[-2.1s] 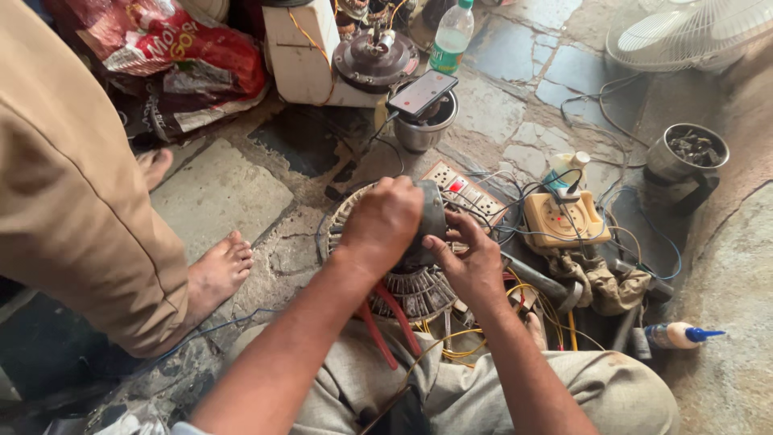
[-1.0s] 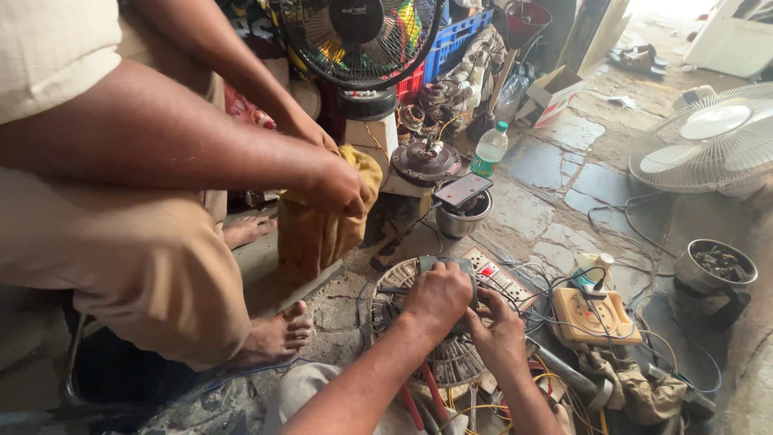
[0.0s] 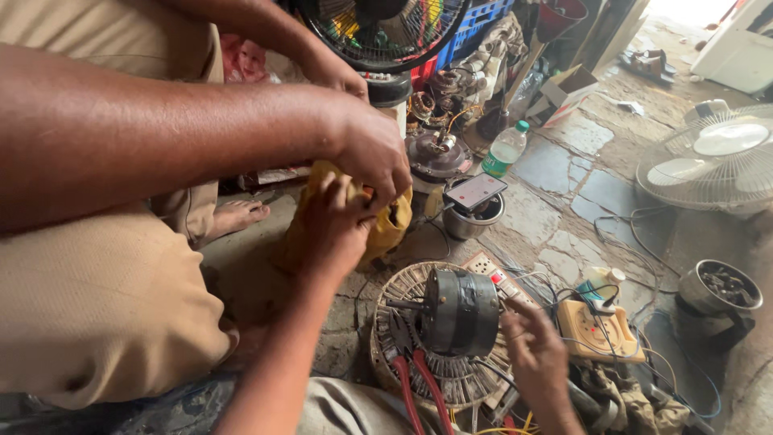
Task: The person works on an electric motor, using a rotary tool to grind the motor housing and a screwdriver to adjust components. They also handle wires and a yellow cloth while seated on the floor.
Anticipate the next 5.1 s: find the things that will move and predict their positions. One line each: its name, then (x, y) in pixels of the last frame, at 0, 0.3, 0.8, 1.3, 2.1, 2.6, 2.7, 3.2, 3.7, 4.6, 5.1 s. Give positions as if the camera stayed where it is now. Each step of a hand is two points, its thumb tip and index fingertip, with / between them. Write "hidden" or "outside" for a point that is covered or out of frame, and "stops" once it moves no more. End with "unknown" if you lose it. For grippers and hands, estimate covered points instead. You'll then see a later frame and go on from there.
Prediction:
yellow cloth bag: (356, 217) (331, 234) (347, 219) (348, 248) (345, 247) (357, 259) (357, 277) (347, 256) (331, 260) (310, 311) (310, 311)
black angle grinder: hidden hidden hidden hidden hidden hidden hidden hidden hidden (503, 227) (479, 336)
tangled power cord and wires: hidden hidden hidden hidden hidden hidden hidden hidden hidden (404, 297) outside
left hand: (372, 213)/(375, 197) (368, 273)/(366, 263) (327, 311)/(333, 289) (360, 344)/(358, 333) (346, 342)/(331, 346) (366, 348)/(355, 347) (369, 350)/(359, 348) (382, 365)/(371, 358) (361, 345)/(355, 323) (302, 192)/(345, 193) (452, 294)/(434, 267)
right hand: (504, 316)/(508, 300) (440, 223)/(432, 205) (370, 268)/(374, 263) (329, 276)/(333, 263) (359, 262)/(358, 242) (371, 280)/(373, 264) (372, 276)/(374, 260) (368, 272)/(369, 259) (367, 257)/(364, 248) (565, 316)/(611, 236) (482, 408)/(511, 349)

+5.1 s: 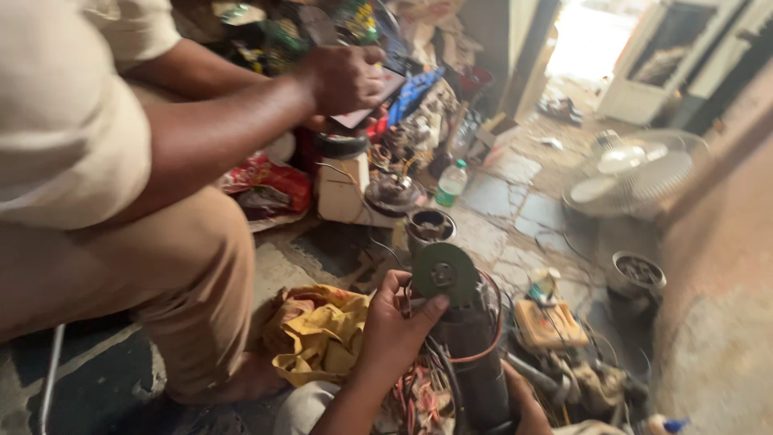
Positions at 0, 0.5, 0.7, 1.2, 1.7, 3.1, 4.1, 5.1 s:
black angle grinder: (467, 338) (542, 381) (557, 425) outside outside (600, 411) (607, 385) (607, 385)
tangled power cord and wires: (423, 393) (423, 393) outside (563, 409) (551, 401) outside (527, 424) (537, 433)
left hand: (442, 299)/(426, 283) (507, 324)/(481, 321) (503, 310)/(494, 322) (551, 281)/(551, 285) (469, 270)/(476, 283) outside/(443, 411) outside (483, 423)/(488, 393)
right hand: (481, 406)/(495, 353) outside/(503, 399) outside/(527, 434) outside outside (593, 405)/(590, 406) (556, 389)/(540, 380) outside

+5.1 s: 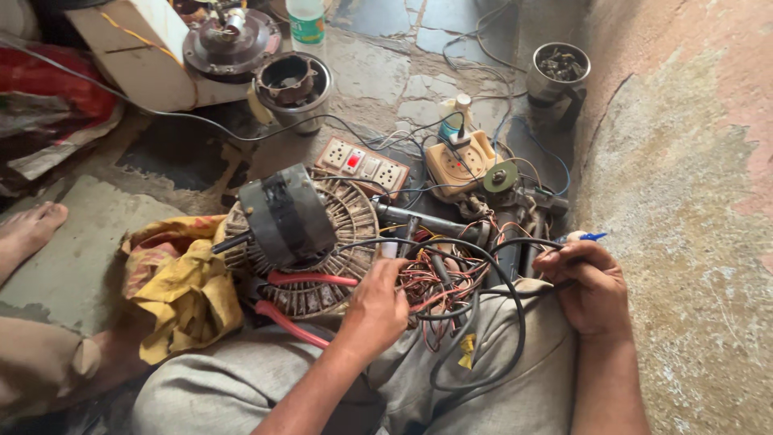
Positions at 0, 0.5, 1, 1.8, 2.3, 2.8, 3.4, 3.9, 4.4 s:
tangled power cord and wires: (453, 290) (471, 276) (513, 243) (495, 230) (436, 229) (444, 233) (443, 234) (418, 243) (424, 232)
left hand: (402, 291)/(403, 260) (397, 213)/(402, 206) (448, 220)/(431, 160) (447, 157)/(447, 158) (315, 114)/(317, 118) (395, 159)/(397, 159) (390, 214)/(394, 212) (316, 216)/(317, 209) (311, 207)/(315, 202)
right hand: (568, 267)/(570, 254) (625, 264)/(632, 263) (755, 198)/outside (672, 191)/(673, 153) (610, 248)/(612, 223) (563, 200)/(571, 172) (652, 174)/(595, 163) (412, 229)/(415, 243) (472, 207)/(464, 190)

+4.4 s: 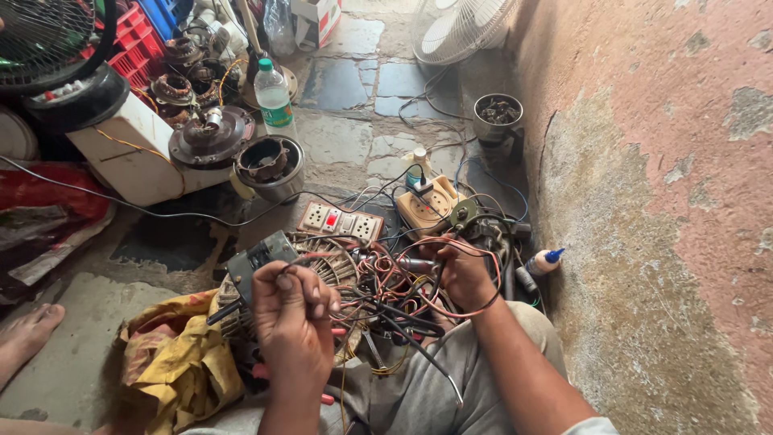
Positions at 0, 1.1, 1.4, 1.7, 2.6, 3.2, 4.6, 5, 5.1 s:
tangled power cord and wires: (396, 280) (418, 266) (414, 269) (411, 272) (420, 274) (405, 279) (448, 296) stops
left hand: (287, 276)/(289, 271) (424, 295)/(412, 280) (417, 294)/(411, 282) (429, 297)/(413, 281) (404, 286)/(399, 276) (337, 281)/(346, 272) (441, 310)/(395, 252) (438, 322)/(405, 283) (438, 319)/(409, 278)
right hand: (441, 250)/(431, 236) (535, 217)/(531, 209) (516, 225)/(511, 218) (479, 230)/(473, 221) (473, 223)/(469, 213) (443, 255)/(446, 252) (510, 224)/(499, 234) (491, 228)/(483, 236) (493, 225)/(480, 233)

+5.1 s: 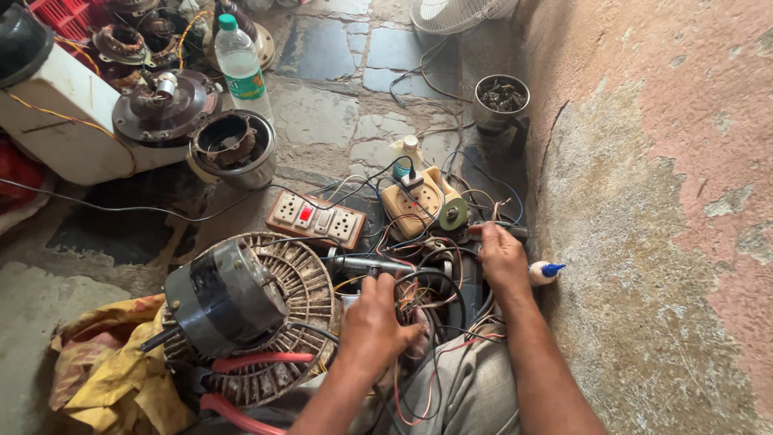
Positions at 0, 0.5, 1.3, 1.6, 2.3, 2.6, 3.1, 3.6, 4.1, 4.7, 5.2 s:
tangled power cord and wires: (429, 308) (401, 299) (405, 288) (407, 290) (401, 297) (399, 295) (396, 298) (379, 285) (369, 286) stops
left hand: (421, 331)/(391, 283) (355, 272)/(343, 254) (407, 195)/(408, 179) (409, 207)/(410, 206) (386, 214)/(389, 212) (389, 209)/(392, 215) (398, 225)/(363, 190) (157, 325)/(142, 317) (149, 323)/(135, 316) (153, 311)/(139, 300) (146, 314)/(138, 302)
right hand: (488, 225)/(473, 232) (504, 220)/(498, 212) (454, 198)/(447, 192) (439, 203)/(433, 198) (414, 215)/(406, 221) (411, 216)/(404, 220) (436, 205)/(436, 208) (446, 181)/(455, 184) (442, 187)/(450, 189) (445, 194)/(456, 189) (446, 191)/(462, 190)

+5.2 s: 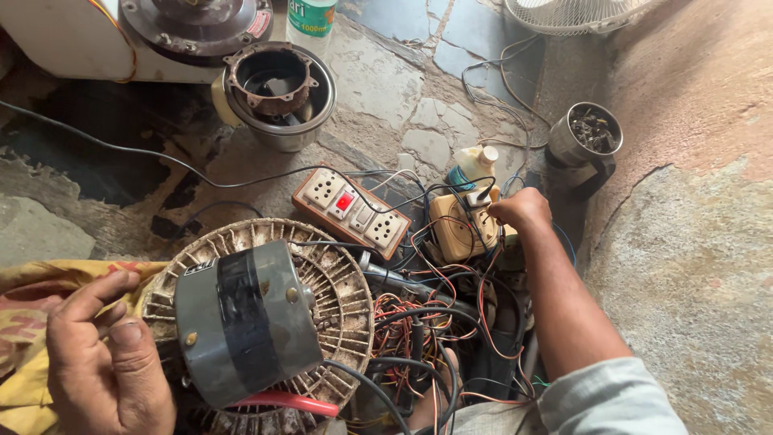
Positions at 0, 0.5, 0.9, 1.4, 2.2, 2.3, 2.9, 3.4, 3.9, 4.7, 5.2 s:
grey electric motor: (248, 321) (248, 321) (248, 321) (248, 321) (248, 321) (248, 321) (248, 321) (248, 321) (261, 309) (269, 314) (269, 312)
black angle grinder: (505, 326) (505, 326) (505, 326) (515, 315) (574, 306) (608, 305) (485, 345) (466, 344) (431, 387) (388, 408) (395, 399)
tangled power cord and wires: (420, 336) (415, 338) (417, 372) stops
left hand: (130, 317)/(115, 282) (133, 307)/(122, 277) (111, 303)/(112, 279) outside/(11, 403) outside/(338, 412) outside/(403, 414) (504, 409)/(456, 334) (463, 430)/(417, 362) (229, 298)/(193, 242) (254, 302)/(214, 243) (253, 300)/(212, 244)
right hand: (489, 211)/(505, 213) (482, 211)/(502, 204) (531, 271)/(538, 280) (510, 267)/(492, 281) (567, 253)/(578, 253) (586, 255)/(619, 248) (487, 263)/(454, 241) (499, 265)/(433, 283) (484, 296)/(409, 303) (454, 321)/(396, 323) (449, 315)/(405, 315)

